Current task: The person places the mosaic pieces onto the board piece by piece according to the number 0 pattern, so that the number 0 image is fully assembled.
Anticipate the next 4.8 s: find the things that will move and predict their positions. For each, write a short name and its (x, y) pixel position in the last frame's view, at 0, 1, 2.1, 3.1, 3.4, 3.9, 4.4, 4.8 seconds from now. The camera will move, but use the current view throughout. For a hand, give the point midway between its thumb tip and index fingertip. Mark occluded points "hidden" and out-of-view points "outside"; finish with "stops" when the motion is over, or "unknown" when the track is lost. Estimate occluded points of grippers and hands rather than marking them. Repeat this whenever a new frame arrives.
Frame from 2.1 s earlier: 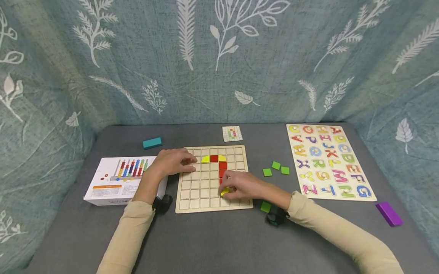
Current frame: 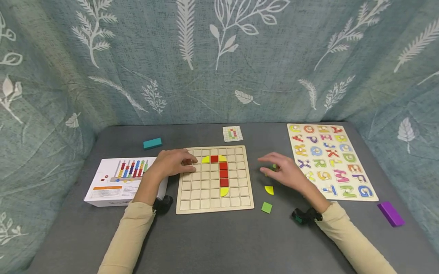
green square tile: (286, 170) (286, 170) (286, 170) (286, 169) (286, 165) (264, 168) (240, 179) (214, 190)
right hand: (249, 165) (269, 167) (273, 171) (273, 169) (273, 165) (252, 168) (228, 180) (204, 191)

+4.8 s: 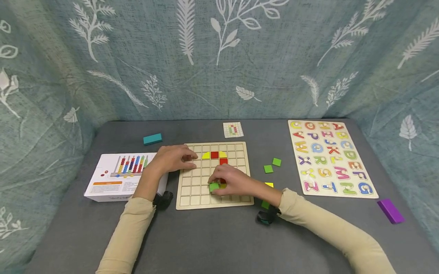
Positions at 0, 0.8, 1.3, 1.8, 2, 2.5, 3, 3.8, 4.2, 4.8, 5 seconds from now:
right hand: (204, 187) (204, 188) (204, 190) (238, 170) (250, 169) (261, 171) (260, 177) (257, 184) stops

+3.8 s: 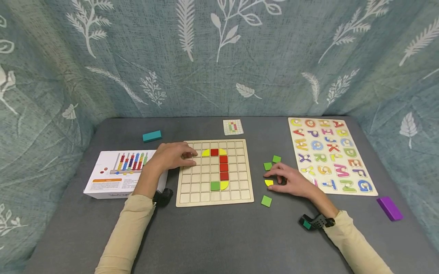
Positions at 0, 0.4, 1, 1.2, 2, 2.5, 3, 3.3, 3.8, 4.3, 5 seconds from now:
yellow quarter-circle tile: (269, 183) (269, 183) (269, 183) (269, 183) (269, 183) (269, 183) (269, 183) (269, 182) (273, 180) (272, 179) (253, 176)
right hand: (257, 182) (257, 182) (256, 182) (256, 182) (256, 182) (256, 182) (257, 183) (258, 182) (260, 182) (261, 179) (241, 178)

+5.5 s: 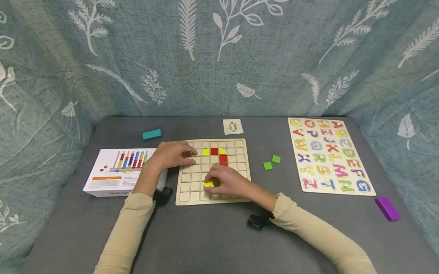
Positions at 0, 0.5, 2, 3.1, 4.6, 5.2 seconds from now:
right hand: (199, 185) (194, 185) (261, 153) (266, 152) (266, 156) (265, 158)

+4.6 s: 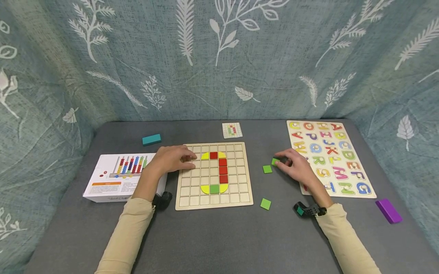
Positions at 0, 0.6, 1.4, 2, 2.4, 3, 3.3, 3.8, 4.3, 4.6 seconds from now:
green square tile: (275, 161) (275, 161) (272, 158) (213, 162) (206, 163) stops
right hand: (265, 159) (264, 161) (260, 157) (205, 162) (197, 163) (196, 165) (196, 164) (197, 164) (214, 163) (247, 167)

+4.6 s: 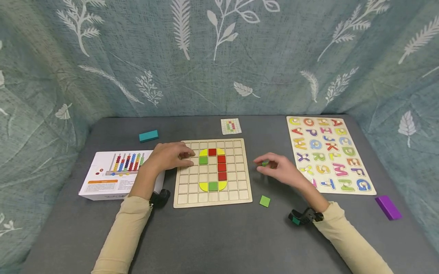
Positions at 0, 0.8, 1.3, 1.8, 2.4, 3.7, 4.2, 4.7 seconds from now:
green square tile: (265, 201) (265, 201) (265, 201) (265, 201) (265, 201) (263, 200) (262, 195) (262, 187)
right hand: (246, 165) (253, 179) (253, 193) (254, 198) (254, 200) (253, 200) (253, 195) (251, 188)

